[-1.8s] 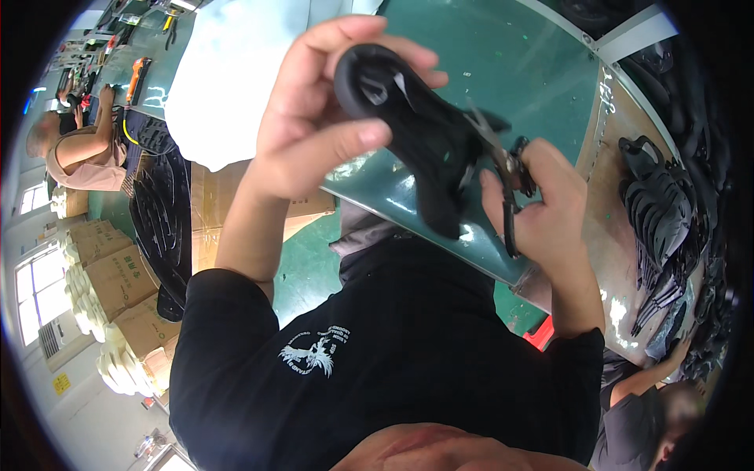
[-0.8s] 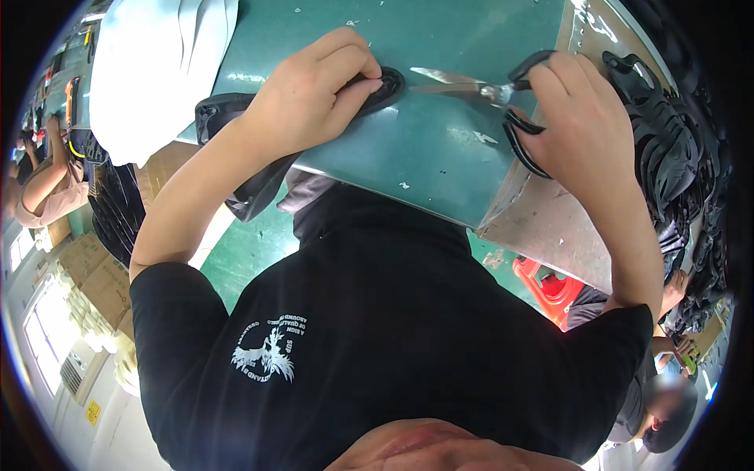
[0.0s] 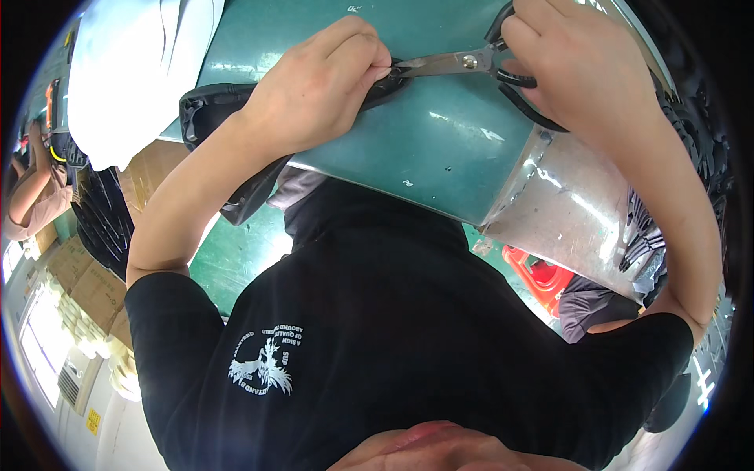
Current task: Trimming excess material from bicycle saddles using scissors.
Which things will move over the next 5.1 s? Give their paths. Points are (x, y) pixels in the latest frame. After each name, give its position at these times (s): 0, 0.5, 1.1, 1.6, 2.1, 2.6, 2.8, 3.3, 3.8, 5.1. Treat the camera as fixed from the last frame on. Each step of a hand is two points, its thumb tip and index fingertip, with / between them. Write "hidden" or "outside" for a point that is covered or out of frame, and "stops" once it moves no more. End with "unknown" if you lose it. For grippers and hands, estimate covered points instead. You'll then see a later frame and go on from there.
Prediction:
black-handled scissors: (477, 61) (464, 45) (473, 60) (465, 59) (511, 64) (496, 55) (489, 29) (473, 32) (498, 33) (506, 22)
black bicycle saddle: (253, 139) (250, 132) (252, 134) (249, 133) (272, 133) (272, 133) (272, 133) (284, 111) (237, 97) hidden
left hand: (375, 69)/(381, 63) (375, 68)/(383, 64) (364, 77)/(372, 68) (366, 71)/(376, 67) (334, 47)/(334, 47) (192, 260)/(219, 234) (325, 115)/(345, 68) (359, 119)/(369, 83) (363, 122)/(380, 50) outside
right hand: (533, 70)/(542, 57) (510, 26)/(519, 14) (522, 54)/(526, 40) (498, 61)/(499, 45) (538, 76)/(553, 65) (488, 86)/(522, 68) (475, 57)/(510, 46) (471, 49)/(500, 39) (494, 43)/(518, 40) (495, 34)/(520, 41)

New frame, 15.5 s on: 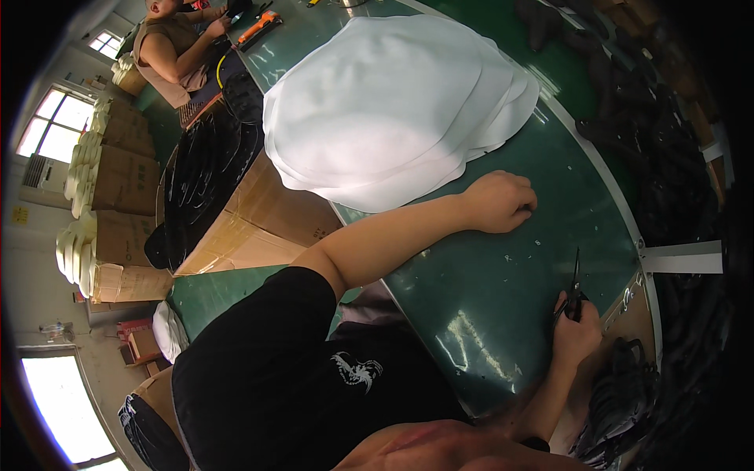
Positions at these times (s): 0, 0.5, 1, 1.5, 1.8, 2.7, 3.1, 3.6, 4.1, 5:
black-handled scissors: (574, 294) (575, 296) (574, 298) (564, 293) (557, 294) (568, 288) (573, 284) (571, 291) (572, 295) (554, 353)
black bicycle saddle: (538, 22) (538, 22) (538, 22) (538, 22) (578, 62) (574, 175) (454, 275) (459, 256) (448, 242) (466, 262)
left hand: (522, 219)/(524, 213) (524, 218)/(527, 212) (524, 220)/(529, 214) (568, 147)/(570, 135) (558, 80)/(538, 54) (603, 70)/(570, 64) (495, 318)/(512, 300) (495, 323)/(507, 312) (508, 316)/(513, 308) (503, 311)/(516, 312)
right hand: (564, 296)/(573, 308) (566, 296)/(574, 309) (565, 299)/(574, 312) (561, 298)/(569, 308) (557, 302)/(568, 311) (564, 295)/(570, 305) (565, 290)/(575, 302) (563, 295)/(573, 308) (563, 297)/(574, 311) (549, 364)/(565, 364)

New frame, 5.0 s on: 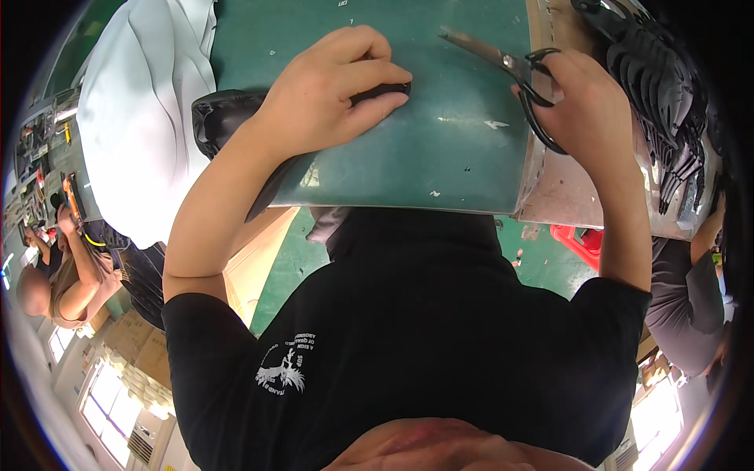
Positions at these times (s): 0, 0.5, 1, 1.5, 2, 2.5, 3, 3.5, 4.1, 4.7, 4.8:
black-handled scissors: (515, 67) (495, 76) (488, 59) (492, 57) (538, 71) (517, 58) (525, 64) (522, 86) (473, 98) (483, 94) (494, 95)
left hand: (389, 90)/(399, 76) (386, 83)/(388, 60) (406, 64)/(389, 59) (395, 55)/(386, 60) (395, 53)/(392, 47) (413, 105)/(406, 90) (414, 107)/(397, 98) (394, 89)/(396, 78) (392, 93)/(399, 84) (409, 99)/(395, 92) (411, 99)/(397, 93)
right hand: (525, 84)/(543, 68) (529, 96)/(538, 71) (514, 74)/(527, 50) (528, 59)/(538, 33) (523, 97)/(550, 85) (494, 78)/(526, 74) (506, 85)/(533, 75) (528, 97)/(554, 75) (504, 117)/(524, 92) (516, 114)/(530, 88) (513, 113)/(533, 92)

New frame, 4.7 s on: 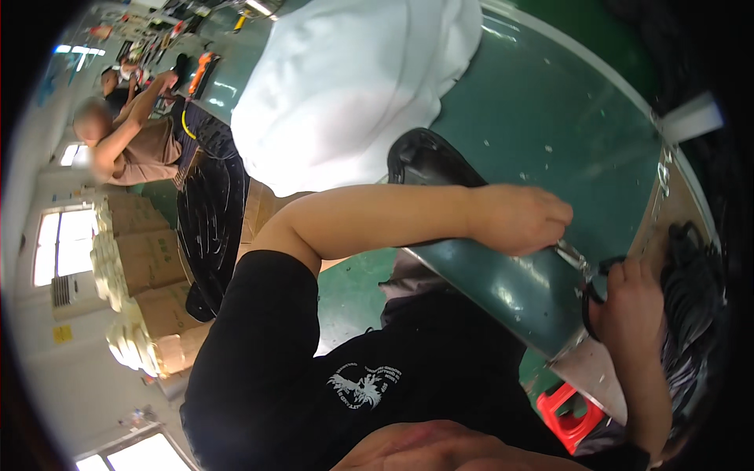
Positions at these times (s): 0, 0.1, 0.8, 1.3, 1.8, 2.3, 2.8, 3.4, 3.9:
black-handled scissors: (583, 268) (589, 273) (610, 283) (611, 281) (613, 276) (605, 264) (585, 268) (579, 260) (570, 262)
black bicycle saddle: (436, 174) (434, 172) (435, 170) (439, 173) (448, 160) (430, 162) (444, 175) (443, 173) (452, 187)
left hand: (545, 246)/(541, 236) (546, 248)/(541, 237) (552, 247)/(552, 233) (545, 250)/(542, 240) (559, 231)/(555, 216) (548, 237)/(547, 227) (534, 228)/(535, 226) (533, 229)/(536, 226) (531, 215)/(534, 213)
right hand: (594, 294)/(613, 281) (593, 292)/(613, 284) (614, 301)/(630, 294) (608, 299)/(624, 295) (609, 289)/(625, 288) (605, 293)/(625, 276) (598, 294)/(613, 284) (598, 283)/(608, 277) (599, 289)/(602, 288)

